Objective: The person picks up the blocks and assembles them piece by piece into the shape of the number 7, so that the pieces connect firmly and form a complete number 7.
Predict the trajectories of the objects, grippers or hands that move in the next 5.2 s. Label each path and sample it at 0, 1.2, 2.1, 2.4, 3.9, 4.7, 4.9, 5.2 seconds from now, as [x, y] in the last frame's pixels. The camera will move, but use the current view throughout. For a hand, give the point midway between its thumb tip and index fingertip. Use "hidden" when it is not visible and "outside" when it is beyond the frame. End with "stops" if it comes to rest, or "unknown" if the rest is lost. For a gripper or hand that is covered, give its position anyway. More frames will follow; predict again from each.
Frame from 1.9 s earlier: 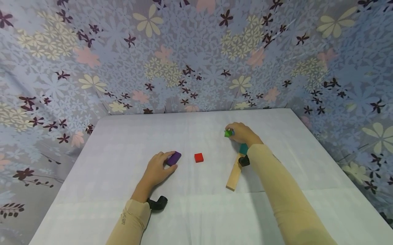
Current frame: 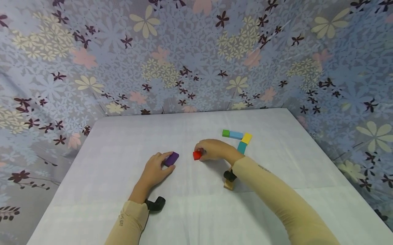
small red block: [197, 155] [218, 132] stops
purple rectangular block: [171, 159] [171, 159] [171, 159] [171, 159] [177, 148] [192, 135] [197, 132] [201, 130]
left hand: [179, 159] [179, 159] [179, 159] [179, 159] [181, 149] [196, 135] [200, 132] [205, 130]
right hand: [202, 156] [223, 132] [216, 130] [203, 137] [215, 138] [238, 136] [245, 138] [256, 140]

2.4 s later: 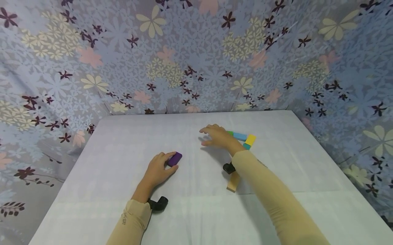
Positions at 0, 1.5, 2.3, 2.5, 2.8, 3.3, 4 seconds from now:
purple rectangular block: [175, 159] [180, 148] [195, 135] [200, 132] [205, 131] [210, 133] [213, 132]
left hand: [182, 159] [184, 149] [199, 135] [204, 133] [208, 131] [213, 132] [217, 132]
right hand: [206, 137] [218, 138] [241, 138] [248, 140] [260, 142] [265, 143] [265, 145]

